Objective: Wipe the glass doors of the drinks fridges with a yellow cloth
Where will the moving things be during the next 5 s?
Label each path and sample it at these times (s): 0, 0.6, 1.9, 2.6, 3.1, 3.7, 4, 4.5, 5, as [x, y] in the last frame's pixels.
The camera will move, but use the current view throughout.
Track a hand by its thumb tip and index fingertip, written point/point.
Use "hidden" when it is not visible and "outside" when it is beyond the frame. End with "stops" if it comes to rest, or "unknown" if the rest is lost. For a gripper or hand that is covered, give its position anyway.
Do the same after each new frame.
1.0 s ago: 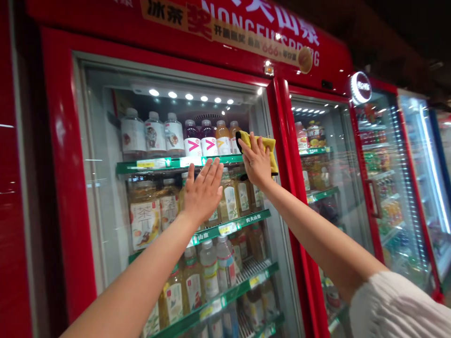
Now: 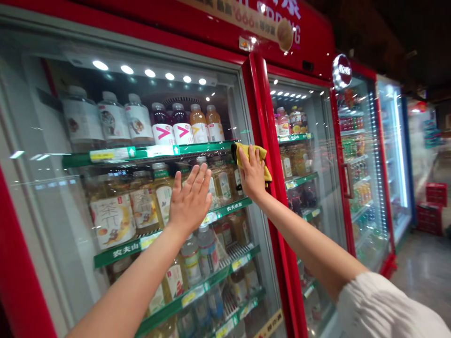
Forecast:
yellow cloth: [252, 163] [253, 161] [222, 183] [157, 194] [122, 205] [75, 220] [55, 202] [67, 223] [18, 271]
left hand: [209, 196]/[213, 170] [208, 203]/[209, 177] [143, 233]/[136, 205] [108, 253]/[96, 222] [55, 282]/[35, 248] [27, 314]/[29, 271] [24, 325]/[23, 285] [4, 324]/outside [80, 284]/[51, 248]
right hand: [243, 165]/[240, 145] [243, 166]/[241, 147] [203, 185]/[196, 174] [134, 204]/[109, 188] [96, 220]/[62, 202] [46, 243]/outside [22, 231]/outside [39, 262]/outside [38, 257]/[16, 218]

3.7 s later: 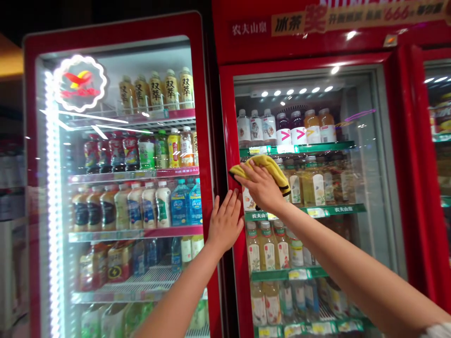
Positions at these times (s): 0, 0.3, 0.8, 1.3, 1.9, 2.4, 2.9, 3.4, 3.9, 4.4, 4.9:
yellow cloth: [262, 176] [255, 164] [259, 176] [253, 192] [252, 209] [259, 201] [277, 196] [290, 205] [311, 193] [323, 179] [329, 176]
left hand: [241, 216]/[242, 197] [240, 221]/[239, 203] [238, 216]/[232, 193] [265, 211]/[259, 186] [271, 218]/[267, 194] [281, 214]/[274, 187] [296, 214]/[293, 186] [302, 222]/[307, 197] [322, 210]/[330, 184] [337, 199]/[346, 175] [343, 197]/[355, 172]
right hand: [250, 184]/[235, 176] [243, 176]/[228, 169] [248, 193]/[231, 186] [271, 185]/[261, 165] [293, 197]/[282, 185] [294, 198]/[289, 182] [313, 197]/[310, 180] [329, 198]/[323, 183] [352, 202]/[344, 187] [367, 199]/[350, 186] [377, 200]/[357, 185]

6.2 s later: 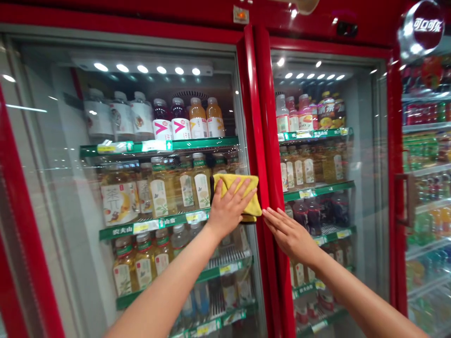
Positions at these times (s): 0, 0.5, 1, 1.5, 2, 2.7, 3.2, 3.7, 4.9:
yellow cloth: [237, 196] [239, 228] [228, 217] [205, 232] [185, 230] [160, 273] [144, 283] [105, 289] [73, 296]
left hand: [242, 213]/[255, 191] [238, 244]/[254, 226] [235, 235]/[242, 217] [218, 251]/[219, 227] [205, 246]/[201, 221] [182, 279]/[180, 253] [158, 293]/[162, 267] [122, 298]/[126, 272] [84, 312]/[86, 278]
right hand: [277, 231]/[260, 220] [282, 241]/[264, 233] [270, 232]/[253, 219] [253, 238]/[238, 225] [242, 239]/[230, 219] [216, 259]/[209, 236] [189, 268]/[176, 245] [158, 278]/[130, 262] [152, 290]/[121, 274]

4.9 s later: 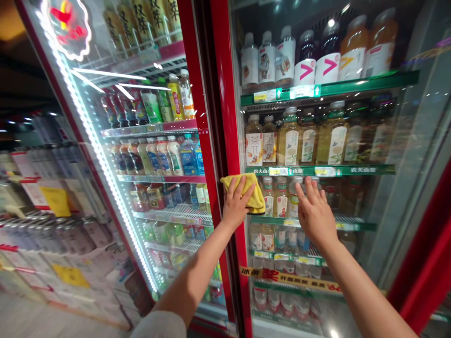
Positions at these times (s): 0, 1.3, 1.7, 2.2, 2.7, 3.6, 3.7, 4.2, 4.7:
yellow cloth: [244, 193] [265, 189] [266, 183] [292, 178] [320, 173] [345, 195] [353, 178] [379, 189] [401, 183]
left hand: [247, 205]/[253, 184] [277, 204]/[276, 184] [280, 195]/[277, 176] [307, 192]/[312, 173] [333, 190]/[344, 168] [340, 208]/[371, 195] [351, 197]/[382, 177] [372, 208]/[409, 196] [398, 197]/[436, 191]
right hand: [302, 204]/[299, 183] [327, 214]/[323, 194] [340, 211]/[340, 190] [360, 213]/[353, 192] [380, 217]/[375, 194] [425, 231]/[405, 205] [432, 231]/[414, 205] outside outside

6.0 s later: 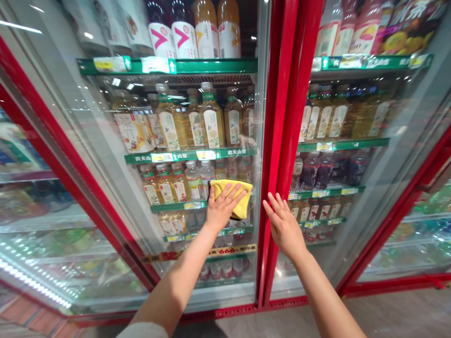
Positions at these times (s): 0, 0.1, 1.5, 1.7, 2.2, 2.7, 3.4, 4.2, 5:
yellow cloth: [231, 198] [222, 202] [196, 215] [165, 223] [146, 231] [131, 238] [120, 225] [140, 244] [185, 231]
left hand: [228, 206]/[244, 194] [226, 211]/[238, 197] [193, 219]/[206, 214] [177, 224]/[182, 213] [148, 231]/[158, 219] [132, 246]/[139, 225] [122, 231]/[124, 218] [140, 246]/[150, 235] [180, 235]/[193, 228]
right hand: [275, 219]/[264, 201] [275, 221]/[265, 204] [221, 217]/[207, 202] [218, 219]/[203, 204] [198, 224]/[181, 210] [181, 228]/[157, 216] [165, 240]/[141, 225] [181, 247]/[166, 232] [217, 242]/[202, 229]

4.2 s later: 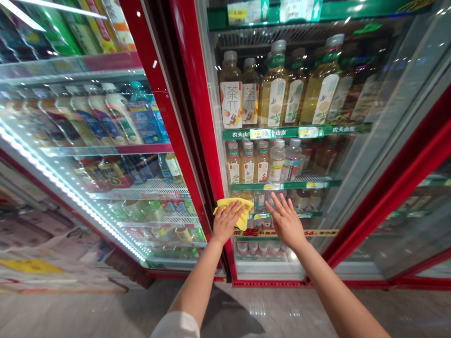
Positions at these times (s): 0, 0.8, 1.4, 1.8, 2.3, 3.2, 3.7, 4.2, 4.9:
yellow cloth: [235, 211] [277, 203] [295, 206] [317, 201] [335, 207] [331, 219] [304, 216] [266, 218] [224, 219]
left hand: [232, 213]/[245, 204] [270, 206]/[288, 200] [292, 206]/[314, 202] [312, 204]/[333, 197] [332, 207]/[355, 202] [327, 216]/[343, 215] [297, 217]/[313, 214] [259, 220]/[274, 218] [220, 222]/[233, 211]
right hand: [279, 217]/[264, 202] [312, 215]/[297, 202] [346, 216]/[330, 202] [365, 218]/[357, 200] [386, 226]/[378, 206] [394, 228]/[377, 206] [364, 227]/[346, 211] [319, 225]/[300, 212] [282, 221]/[266, 209]

